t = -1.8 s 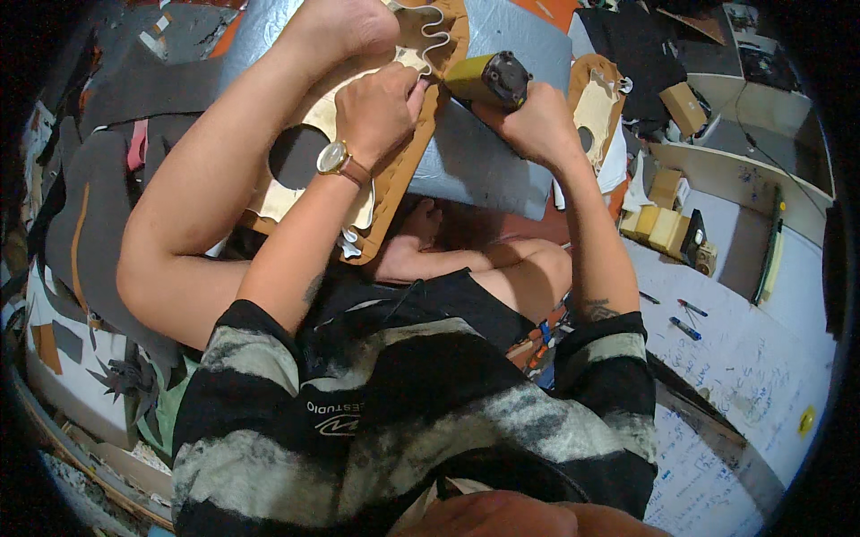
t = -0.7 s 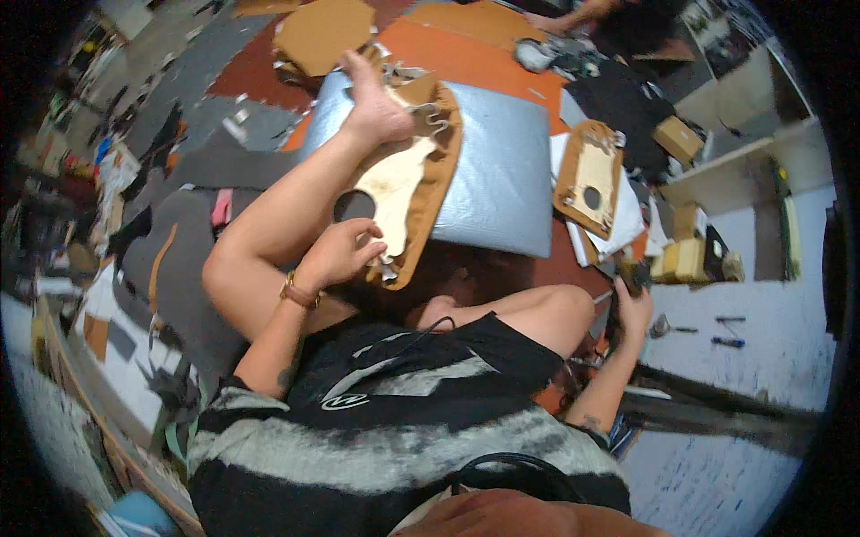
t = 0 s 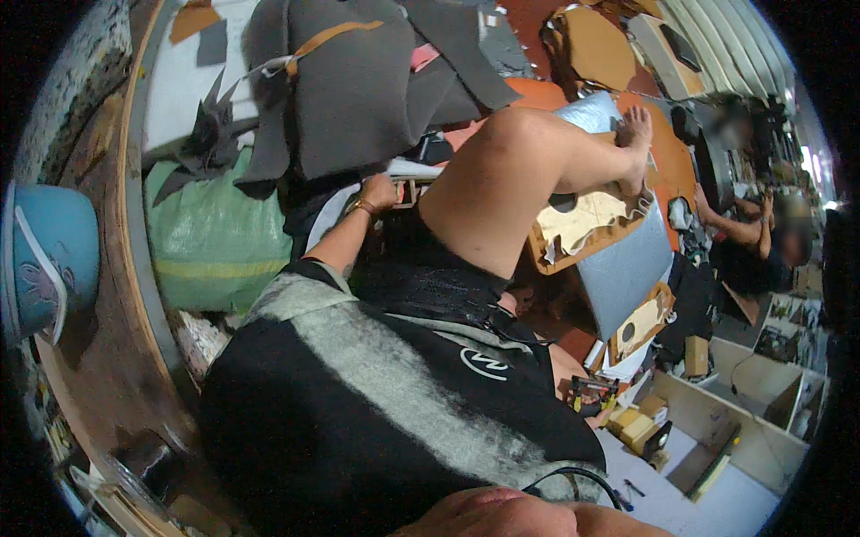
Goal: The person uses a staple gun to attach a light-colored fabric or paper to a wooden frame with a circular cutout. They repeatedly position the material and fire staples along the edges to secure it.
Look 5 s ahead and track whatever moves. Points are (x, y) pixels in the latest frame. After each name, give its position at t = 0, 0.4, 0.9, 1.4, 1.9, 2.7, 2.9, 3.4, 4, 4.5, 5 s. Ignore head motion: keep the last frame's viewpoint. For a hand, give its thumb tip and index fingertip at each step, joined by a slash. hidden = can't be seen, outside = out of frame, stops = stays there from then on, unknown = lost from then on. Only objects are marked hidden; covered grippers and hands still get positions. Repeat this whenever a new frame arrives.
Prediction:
yellow and black staple gun: (591, 393) (594, 388) (581, 393) (601, 383) (647, 331) (645, 336) (642, 338) (614, 322) (629, 287) (665, 307) (635, 262)
narrow wooden panel with tan cover: (591, 222) (591, 222) (591, 222) (591, 222) (591, 222) (591, 222) (591, 222) (591, 222) (591, 222) (588, 207) (577, 211)
dark strip of staples: hidden hidden hidden (359, 83) (498, 158) (669, 314) hidden hidden hidden hidden hidden
left hand: (400, 183)/(393, 186) (404, 222)/(396, 225) (420, 188)/(415, 188) (374, 79)/(375, 83) (630, 342)/(607, 344) (664, 331)/(664, 322) (646, 347)/(670, 306) (643, 300)/(641, 292) (643, 290)/(659, 261) (620, 238)/(616, 223) (610, 223)/(614, 214)
right hand: (614, 408)/(602, 396) (617, 403)/(604, 392) (603, 403)/(590, 392) (621, 395)/(609, 378) (654, 345)/(644, 311) (662, 361)/(654, 327) (658, 357)/(652, 327) (611, 335)/(596, 324) (606, 321)/(591, 306) (651, 312)/(649, 309) (626, 271)/(626, 267)

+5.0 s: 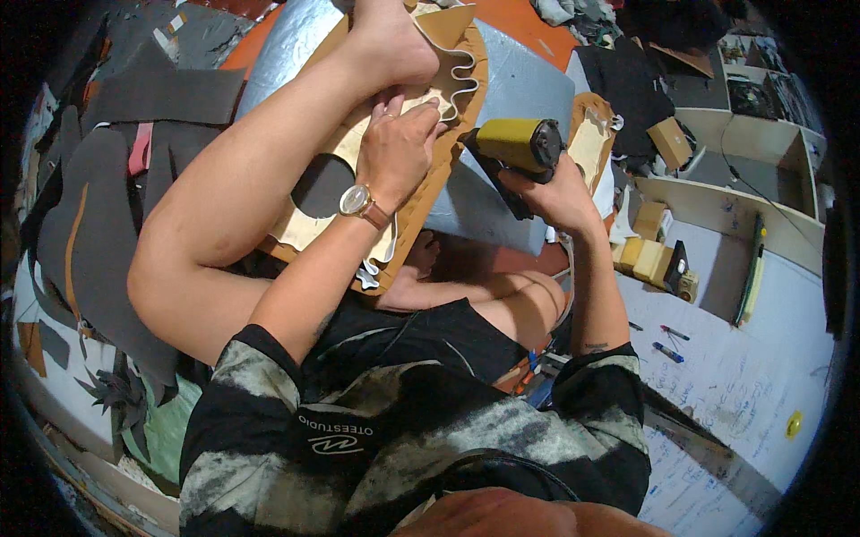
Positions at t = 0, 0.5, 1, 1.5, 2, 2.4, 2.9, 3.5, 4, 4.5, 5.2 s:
yellow and black staple gun: (513, 150) (517, 178) (533, 332) hidden hidden hidden hidden hidden hidden hidden hidden
narrow wooden panel with tan cover: (383, 154) (378, 141) (396, 134) (357, 103) (408, 159) (482, 131) (563, 141) (626, 152) (591, 149) stops
left hand: (440, 128)/(438, 108) (438, 125)/(435, 104) (404, 107)/(397, 95) (301, 77)/(265, 83) (359, 178)/(350, 193) (454, 159)/(458, 165) (515, 208)/(516, 181) (402, 202)/(411, 153) (408, 164)/(418, 123) outside outside
right hand: (504, 178)/(506, 162) (521, 206)/(528, 187) (527, 333)/(540, 324) (509, 323)/(509, 319) (400, 305)/(416, 238) (421, 318)/(454, 263) (553, 254)/(559, 234) (628, 219)/(611, 210) (532, 131)/(552, 127) (540, 137)/(565, 133) (536, 139)/(561, 133)

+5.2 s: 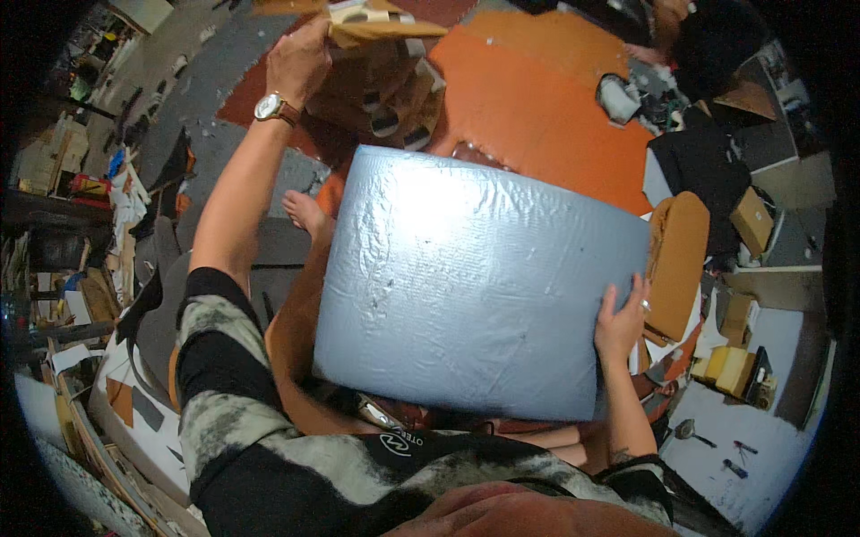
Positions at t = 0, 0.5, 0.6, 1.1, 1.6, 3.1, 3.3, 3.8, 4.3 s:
yellow and black staple gun: hidden hidden hidden hidden hidden (647, 447) (634, 416) (598, 384) (599, 356)
wide wooden panel with tan cover: (363, 20) (425, 13) (480, 82) (469, 294) (478, 333) (491, 353) (482, 345) (475, 350) (483, 356)
right hand: (612, 290)/(638, 276) (520, 332)/(574, 281) (551, 330)/(599, 290) (614, 436)/(620, 439) (528, 436)/(529, 434) (631, 465)/(643, 451) (626, 433)/(636, 411) (593, 409)/(599, 387) (586, 392)/(591, 366)

